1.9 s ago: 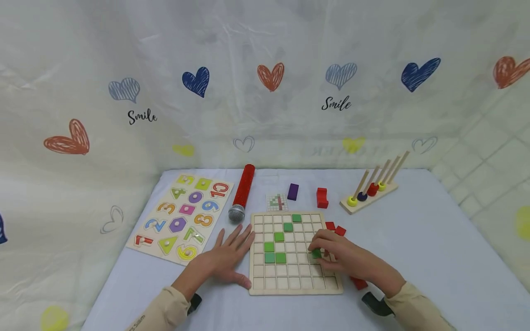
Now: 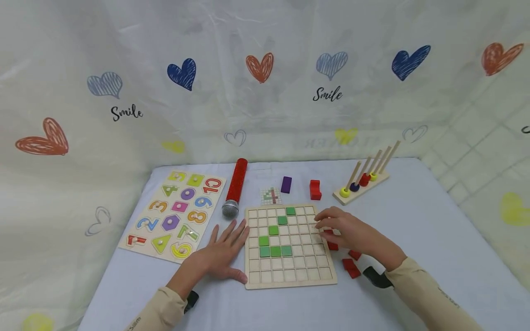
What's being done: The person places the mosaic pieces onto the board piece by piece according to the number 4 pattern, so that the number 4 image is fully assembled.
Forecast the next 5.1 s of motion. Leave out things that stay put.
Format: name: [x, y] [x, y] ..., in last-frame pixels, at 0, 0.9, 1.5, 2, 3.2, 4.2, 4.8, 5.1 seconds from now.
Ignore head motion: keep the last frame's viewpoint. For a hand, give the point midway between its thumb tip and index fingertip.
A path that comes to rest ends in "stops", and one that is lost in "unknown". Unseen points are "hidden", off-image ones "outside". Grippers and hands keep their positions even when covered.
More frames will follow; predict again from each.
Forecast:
red square tile: hidden [336, 224] [334, 223] [314, 219] [292, 221] stops
right hand: [327, 236] [339, 230] [338, 228] [321, 227] [299, 227] [309, 232] [335, 240] [335, 239]

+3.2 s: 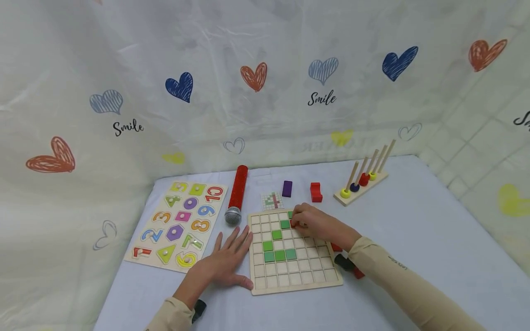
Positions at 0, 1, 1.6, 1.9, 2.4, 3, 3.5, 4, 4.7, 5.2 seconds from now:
red square tile: [332, 236] [332, 236] [332, 236] [331, 233] [324, 229] [303, 231] [295, 232] stops
right hand: [301, 230] [312, 234] [338, 240] [338, 239] [332, 235] [311, 236] [303, 237] [304, 238] [326, 228] [334, 225]

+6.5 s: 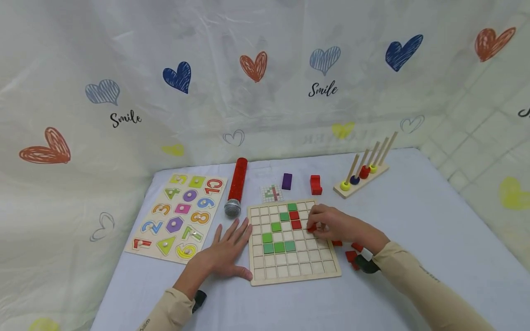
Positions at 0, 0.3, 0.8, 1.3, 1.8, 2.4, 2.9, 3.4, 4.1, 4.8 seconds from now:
red square tile: [312, 228] [305, 234] [298, 234] stops
red square tile: [337, 242] hidden hidden hidden hidden [337, 238] [331, 236] [314, 240] [300, 245] [300, 243]
right hand: [319, 235] [313, 239] [307, 241] [310, 241] [324, 239] [342, 247] [338, 244] [321, 248] [308, 251] [316, 249]

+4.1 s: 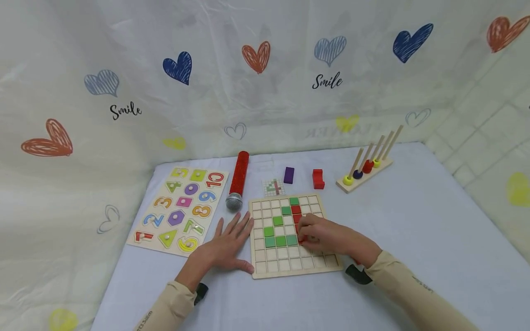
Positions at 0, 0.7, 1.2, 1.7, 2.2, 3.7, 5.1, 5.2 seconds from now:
red square tile: hidden hidden hidden [354, 248] [343, 246] [304, 250] stops
right hand: [310, 246] [318, 245] [338, 247] [357, 258] [348, 255] [311, 258] [345, 249] [349, 248]

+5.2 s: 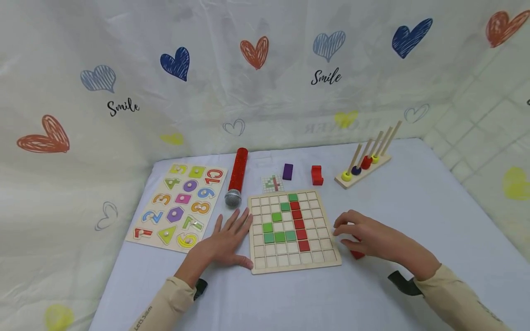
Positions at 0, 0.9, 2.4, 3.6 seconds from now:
red square tile: hidden [357, 235] [306, 258] [306, 258]
right hand: [347, 244] [361, 243] [314, 265] [358, 269]

